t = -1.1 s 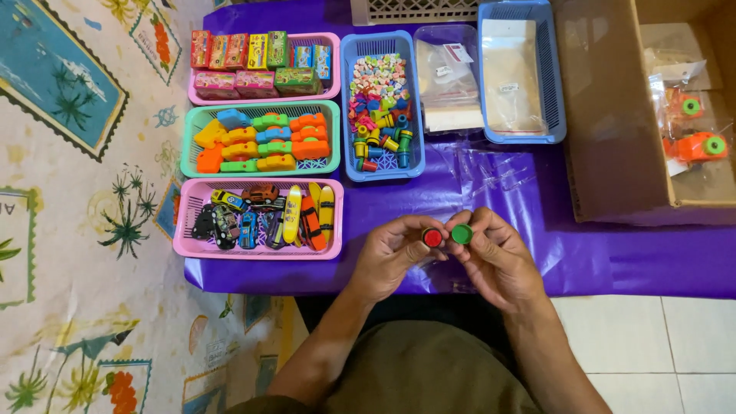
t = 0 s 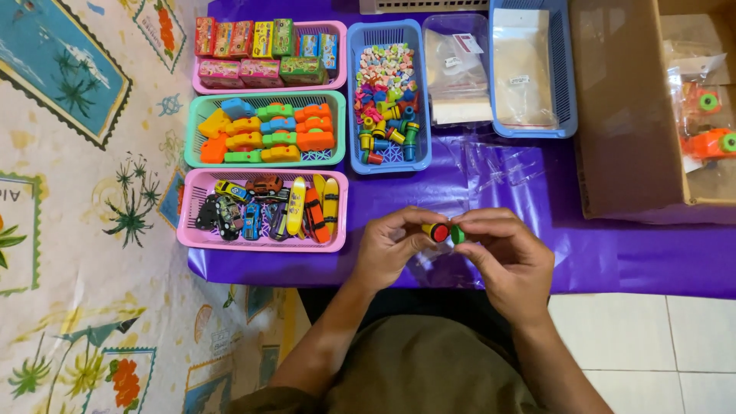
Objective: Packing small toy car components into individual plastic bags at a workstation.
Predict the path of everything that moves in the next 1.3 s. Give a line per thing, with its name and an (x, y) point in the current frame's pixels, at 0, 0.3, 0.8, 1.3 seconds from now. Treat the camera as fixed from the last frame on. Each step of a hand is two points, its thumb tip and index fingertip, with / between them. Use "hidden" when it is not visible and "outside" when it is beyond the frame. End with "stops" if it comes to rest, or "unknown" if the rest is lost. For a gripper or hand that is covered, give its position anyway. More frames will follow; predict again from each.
left hand: (439, 238)/(441, 216) (444, 239)/(442, 215) (444, 239)/(443, 222) (452, 230)/(457, 227)

